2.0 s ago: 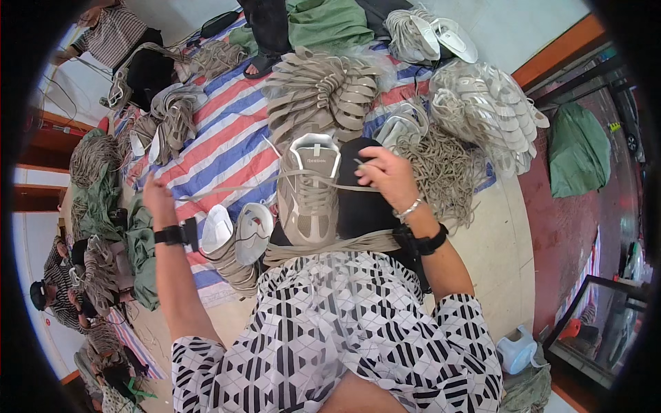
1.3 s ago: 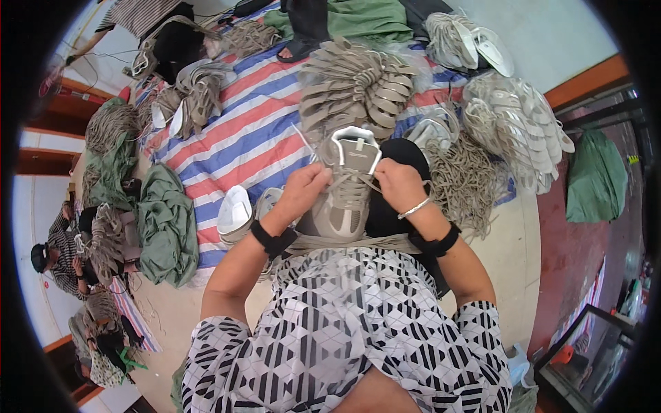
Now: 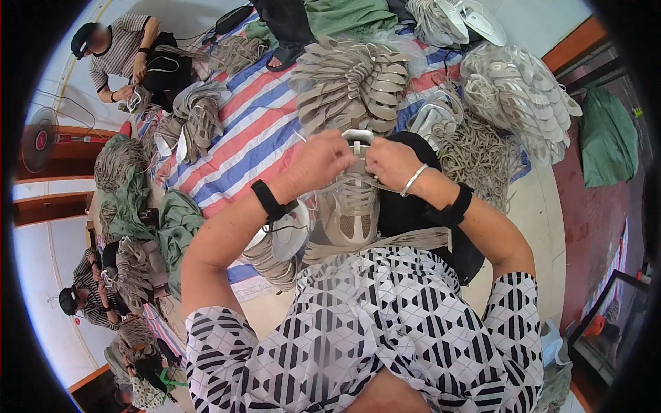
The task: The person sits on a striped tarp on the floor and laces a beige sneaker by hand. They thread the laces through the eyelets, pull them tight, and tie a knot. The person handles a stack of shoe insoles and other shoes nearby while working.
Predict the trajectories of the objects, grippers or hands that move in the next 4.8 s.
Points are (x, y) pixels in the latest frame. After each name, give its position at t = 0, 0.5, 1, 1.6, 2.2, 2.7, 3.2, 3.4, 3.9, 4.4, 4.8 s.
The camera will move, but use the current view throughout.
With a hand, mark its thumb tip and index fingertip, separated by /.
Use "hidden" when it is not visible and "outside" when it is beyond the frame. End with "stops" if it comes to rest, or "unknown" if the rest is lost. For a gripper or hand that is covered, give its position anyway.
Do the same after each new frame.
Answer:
beige shoelace: (356, 178) (360, 194) (381, 164) (385, 169) (369, 184) (350, 171) (363, 180) (359, 180) (375, 178) (380, 175) (378, 180)
left hand: (352, 162)/(345, 161) (333, 83)/(354, 82) (275, 132)/(293, 146) (348, 195)/(351, 184) (313, 155)/(312, 157) (206, 130)/(217, 130) (351, 191)/(346, 180) (339, 183)/(327, 173) (325, 152)/(334, 153) (339, 166)/(338, 171) (342, 169)/(340, 174)
right hand: (367, 164)/(372, 163) (342, 134)/(330, 136) (506, 123)/(498, 127) (408, 141)/(405, 140) (400, 200)/(396, 201) (399, 165)/(402, 161) (390, 170)/(391, 169) (387, 167)/(387, 166) (390, 164)/(385, 159) (393, 101)/(393, 104) (403, 181)/(406, 182)

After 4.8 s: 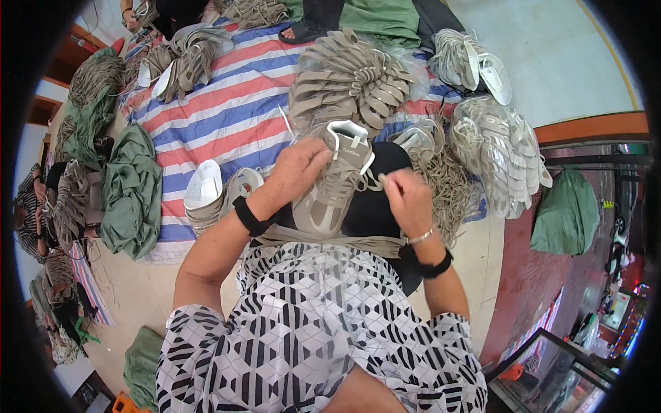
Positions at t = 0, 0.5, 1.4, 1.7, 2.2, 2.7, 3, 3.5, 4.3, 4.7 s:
beige shoelace: (359, 179) (350, 177) (358, 179) (353, 175) (357, 179) (356, 178) (353, 177) (347, 174) (346, 169) (332, 170)
left hand: (331, 156)/(325, 160) (325, 153)/(323, 167) (321, 152)/(322, 167) (323, 152)/(322, 166) (322, 152)/(321, 167) (322, 151)/(321, 166) (323, 149)/(322, 165) (326, 152)/(322, 150) (311, 149)/(303, 161) (286, 133)/(285, 147)
right hand: (384, 187)/(385, 189) (365, 178)/(366, 185) (376, 174)/(369, 177) (370, 173)/(364, 181) (377, 174)/(370, 184) (383, 168)/(374, 181) (381, 154)/(384, 158) (337, 154)/(332, 147) (399, 154)/(401, 151) (363, 169)/(357, 152)

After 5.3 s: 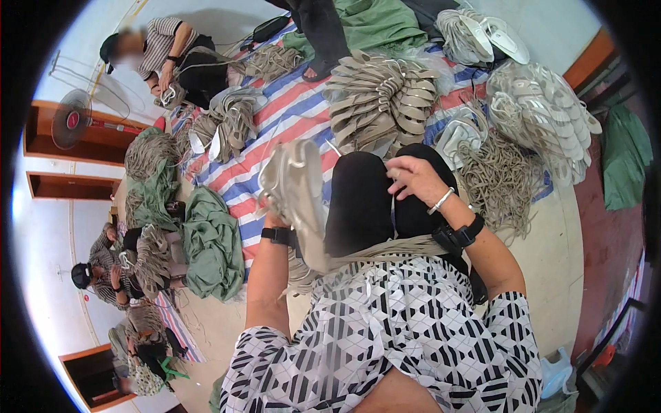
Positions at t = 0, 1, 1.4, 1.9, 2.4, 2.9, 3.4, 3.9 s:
laced beige sneaker upper: (297, 198) (405, 185) (385, 197) (382, 209) hidden hidden hidden hidden
beige shoelace: (277, 189) (408, 187) hidden hidden hidden hidden hidden hidden
small stack of laced sneaker uppers: hidden (315, 230) (344, 135) (368, 163) (369, 189) (369, 191) (250, 213) (273, 223)
tall stack of sneaker uppers with white insoles: (297, 275) (297, 275) (297, 275) (297, 275) (297, 275) (297, 275) (297, 275) (298, 259)
left hand: (289, 164)/(307, 157) (300, 221)/(301, 212) (337, 180)/(344, 144) (359, 190)/(367, 172) (332, 169)/(328, 158) (329, 140)/(352, 140) (215, 198)/(235, 176) (283, 232)/(278, 230)
right hand: (392, 172)/(386, 167) (436, 148)/(423, 146) (401, 153)/(403, 153) (389, 126)/(385, 121) (372, 132)/(367, 125) (354, 143)/(353, 124) (242, 217)/(204, 204) (416, 162)/(408, 148)

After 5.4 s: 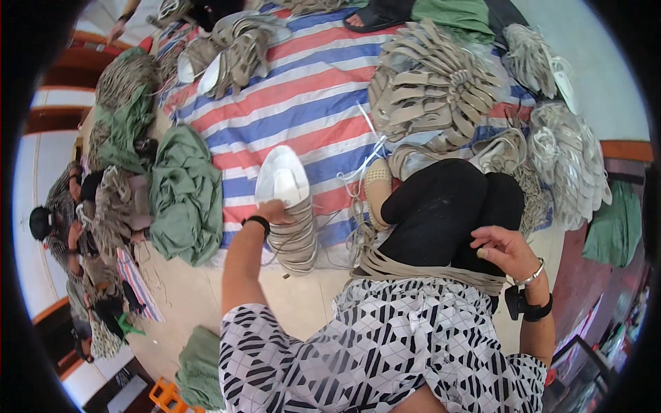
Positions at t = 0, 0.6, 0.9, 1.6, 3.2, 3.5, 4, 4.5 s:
small stack of laced sneaker uppers: (284, 184) (296, 172) (300, 167) stops
tall stack of sneaker uppers with white insoles: (293, 229) (318, 222) (323, 237) stops
stack of unlaced beige sneaker uppers: (503, 153) (503, 153) (503, 153) (600, 185) (463, 207) (467, 221) (464, 221) (464, 225)
left hand: (292, 223)/(283, 214) (300, 209)/(295, 179) (323, 219)/(318, 194) (387, 188)/(383, 150) (423, 166)/(424, 152) (405, 155)/(391, 125) (436, 166)/(433, 136) (407, 176)/(399, 150)
right hand: (480, 254)/(474, 237) (519, 202)/(524, 196) (505, 159)/(526, 144) (598, 192)/(609, 191) (510, 150)/(494, 138) (481, 172)/(486, 142) (492, 182)/(498, 172) (483, 168)/(492, 171)

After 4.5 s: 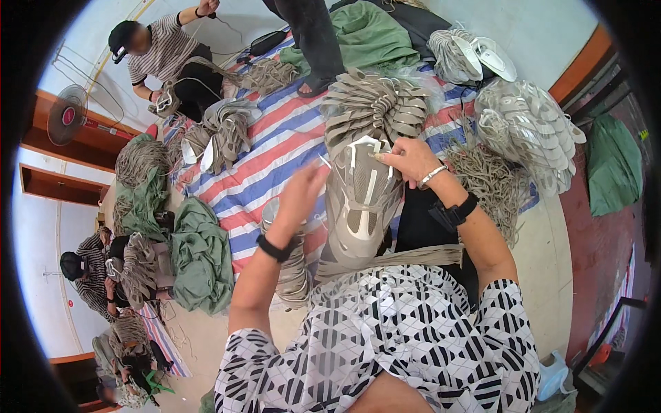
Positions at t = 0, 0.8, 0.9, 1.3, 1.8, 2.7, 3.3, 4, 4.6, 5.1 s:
stack of unlaced beige sneaker uppers: (362, 201) (381, 203) (380, 203) (372, 198) stops
beige shoelace: hidden hidden hidden hidden hidden hidden hidden (425, 255) (429, 243) (400, 181)
left hand: (329, 187)/(324, 172) (383, 192)/(369, 157) (387, 205)/(370, 166) (385, 234)/(389, 194) (380, 223)/(391, 199) (386, 229)/(396, 205) (381, 246)/(392, 232) (399, 263)/(402, 257) (408, 249)/(410, 246) (310, 206)/(314, 221)
right hand: (381, 158)/(398, 160) (378, 167)/(381, 141) (376, 164)/(382, 139) (373, 170)/(376, 142) (415, 180)/(407, 175) (413, 179)/(408, 170) (443, 248)/(448, 245) (448, 254)/(445, 247) (451, 233)/(447, 217) (552, 160)/(546, 165)

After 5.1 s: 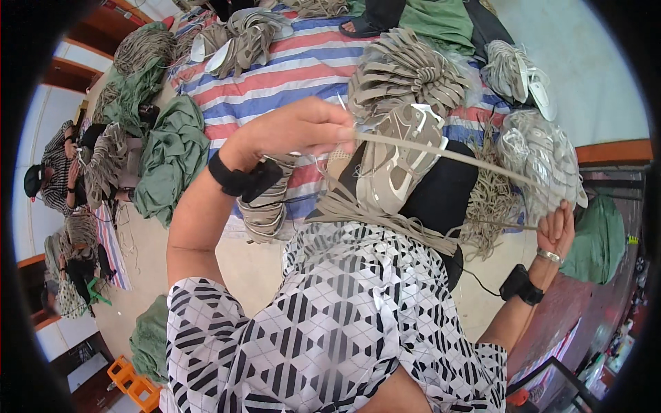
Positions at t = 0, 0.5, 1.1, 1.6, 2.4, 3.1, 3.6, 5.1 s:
beige shoelace: (444, 153) (417, 180) (439, 197) (407, 173) (405, 169) (409, 175) (415, 176) (408, 185)
left hand: (355, 135)/(348, 155) (301, 136)/(298, 145) (399, 210)/(407, 204) (396, 213)/(404, 212) (402, 131)/(417, 112) (404, 160)/(418, 125) (398, 159)/(409, 129) (395, 173)/(412, 165)
right hand: (568, 207)/(562, 207) (555, 236)/(553, 236) (462, 195)/(458, 198) (422, 147)/(423, 145) (421, 165)/(419, 159) (419, 136)/(419, 136) (426, 178)/(425, 176) (420, 176)/(418, 178)

